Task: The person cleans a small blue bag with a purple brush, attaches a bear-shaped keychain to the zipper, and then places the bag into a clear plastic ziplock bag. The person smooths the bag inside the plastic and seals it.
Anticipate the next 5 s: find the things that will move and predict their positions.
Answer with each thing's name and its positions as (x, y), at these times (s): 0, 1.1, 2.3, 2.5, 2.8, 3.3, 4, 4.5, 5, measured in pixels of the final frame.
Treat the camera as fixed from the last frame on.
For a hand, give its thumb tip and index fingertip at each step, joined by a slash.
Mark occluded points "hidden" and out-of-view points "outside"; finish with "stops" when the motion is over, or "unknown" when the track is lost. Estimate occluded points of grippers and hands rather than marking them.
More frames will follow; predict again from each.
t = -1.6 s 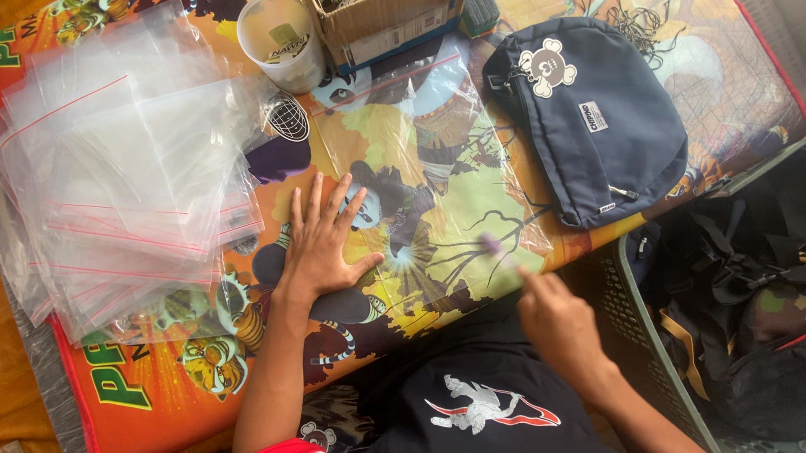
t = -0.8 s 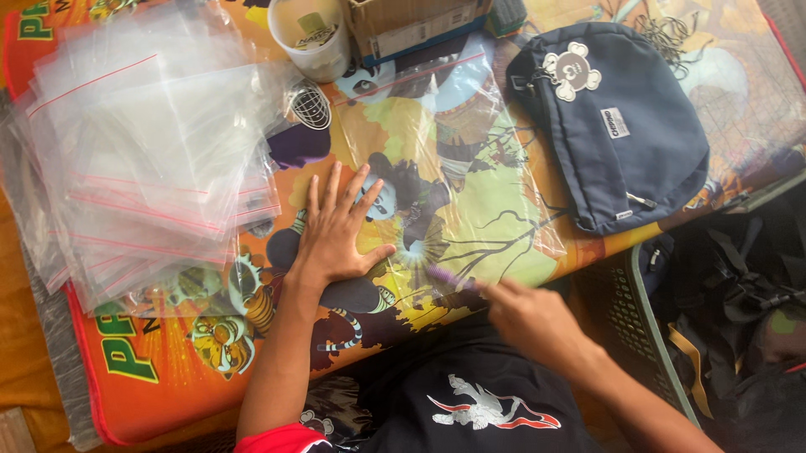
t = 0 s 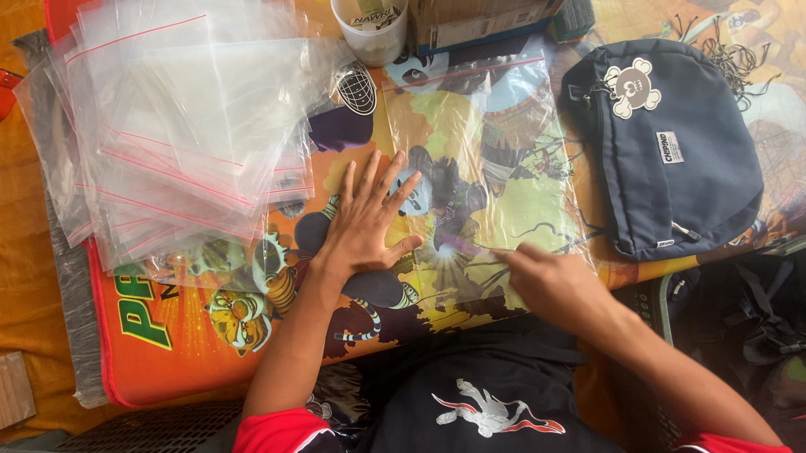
purple pen-like brush: (476, 249) (439, 259) (447, 183) (502, 143) (444, 240) (431, 109) (561, 77) (498, 212) (612, 259)
left hand: (424, 242)/(421, 176) (410, 230)/(412, 167) (425, 257)/(404, 163) (425, 256)/(404, 164) (424, 260)/(408, 171) (424, 258)/(408, 171) (425, 257)/(409, 171) (426, 255)/(411, 170) (432, 256)/(417, 172)
right hand: (516, 275)/(498, 265) (472, 273)/(451, 274) (480, 203)/(457, 188) (527, 169)/(511, 147) (484, 251)/(463, 247) (465, 128)/(445, 115) (551, 127)/(547, 108) (523, 244)/(503, 227) (598, 307)/(596, 276)

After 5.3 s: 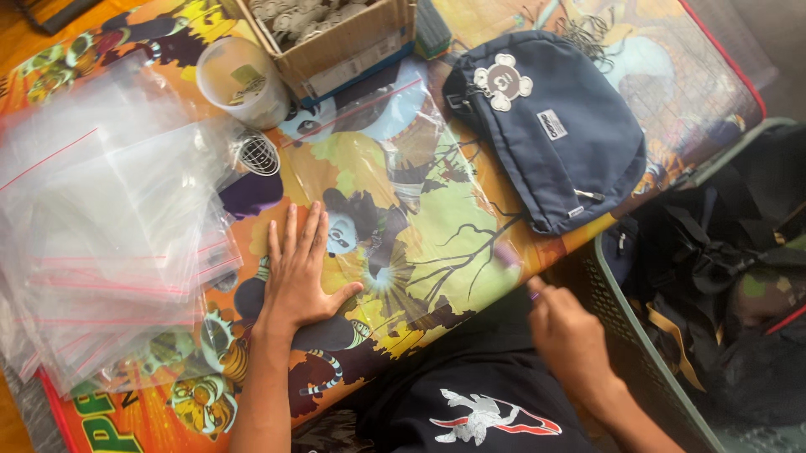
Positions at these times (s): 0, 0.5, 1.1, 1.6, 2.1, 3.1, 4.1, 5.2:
purple pen-like brush: (518, 269) (390, 225) (349, 91) stops
clear plastic ziplock bag: (397, 201) (389, 214) (387, 219) (416, 241) (396, 197) (385, 193) (390, 190) (407, 158)
left hand: (365, 285)/(326, 211) (359, 289)/(320, 217) (349, 286)/(339, 234) (359, 269)/(369, 281) (272, 197)/(285, 199) (425, 276)/(420, 277) (388, 294)/(379, 276) (513, 157)/(475, 144)
right hand: (541, 306)/(533, 281) (414, 243)/(410, 230) (380, 130)/(364, 120) (472, 198)/(461, 180) (476, 231)/(475, 230) (467, 254)/(463, 241) (501, 233)/(497, 219) (604, 129)/(615, 112)

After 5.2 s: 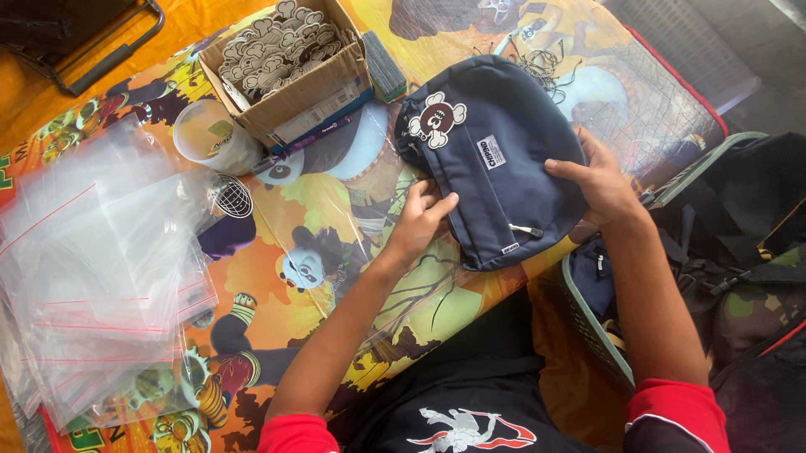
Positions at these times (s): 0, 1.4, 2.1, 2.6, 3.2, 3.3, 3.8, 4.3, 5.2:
clear plastic ziplock bag: (359, 208) (359, 208) (335, 238) (335, 235) (338, 233) (336, 234) (336, 233) (325, 235) (322, 229)
small navy blue bag with bear tag: (491, 161) (380, 273) (486, 290) (497, 319) (495, 326) (496, 325) (497, 361) (467, 326) (367, 286)
left hand: (457, 192)/(432, 179) (371, 253)/(362, 245) (398, 330)/(382, 320) (390, 321)/(384, 319) (401, 318)/(393, 312) (396, 315)/(391, 314) (378, 307)/(373, 314) (369, 302)/(361, 308) (386, 294)/(379, 295)
right hand: (544, 161)/(555, 145) (378, 319)/(396, 267) (519, 291)/(510, 262) (530, 317)/(512, 289) (527, 324)/(507, 296) (527, 325)/(509, 297) (517, 356)/(497, 331) (502, 329)/(486, 299) (385, 286)/(398, 238)

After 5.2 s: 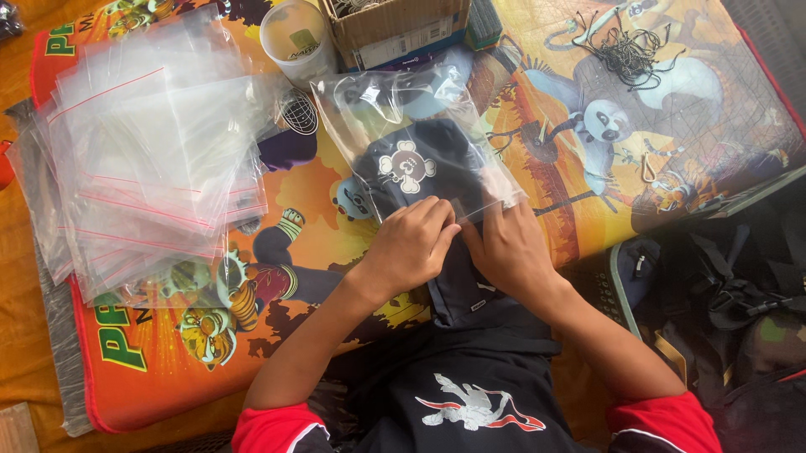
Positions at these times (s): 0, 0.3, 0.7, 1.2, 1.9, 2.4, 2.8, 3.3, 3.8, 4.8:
clear plastic ziplock bag: (416, 145) (414, 140) (414, 144) (420, 159) (422, 164) (424, 163) (423, 160) (421, 167) (420, 166) (424, 171)
small navy blue bag with bear tag: (443, 214) (441, 216) (452, 217) (444, 200) (437, 184) (433, 175) (430, 163) (428, 169) (421, 168) (419, 169)
left hand: (457, 228)/(448, 228) (455, 265)/(433, 221) (468, 347)/(427, 234) (453, 297)/(423, 246) (440, 288)/(402, 261) (428, 276)/(404, 245) (419, 260)/(392, 261) (384, 281)/(382, 266) (398, 263)/(386, 264) (369, 172)/(357, 173)
right hand: (456, 220)/(483, 175) (461, 251)/(478, 196) (518, 318)/(509, 197) (502, 281)/(502, 209) (505, 262)/(498, 214) (493, 257)/(497, 191) (500, 242)/(495, 208) (489, 238)/(489, 214) (519, 240)/(497, 226) (422, 187)/(423, 173)

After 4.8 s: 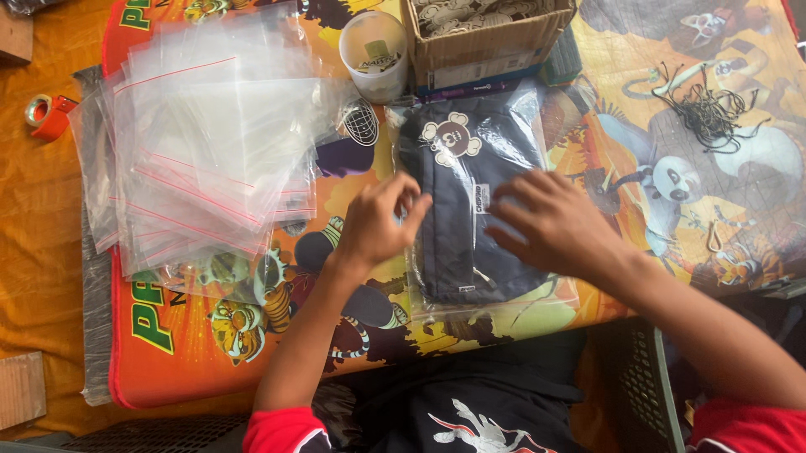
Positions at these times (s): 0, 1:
left hand: (433, 202)/(419, 200) (397, 149)/(398, 153)
right hand: (488, 228)/(492, 214) (374, 48)/(374, 45)

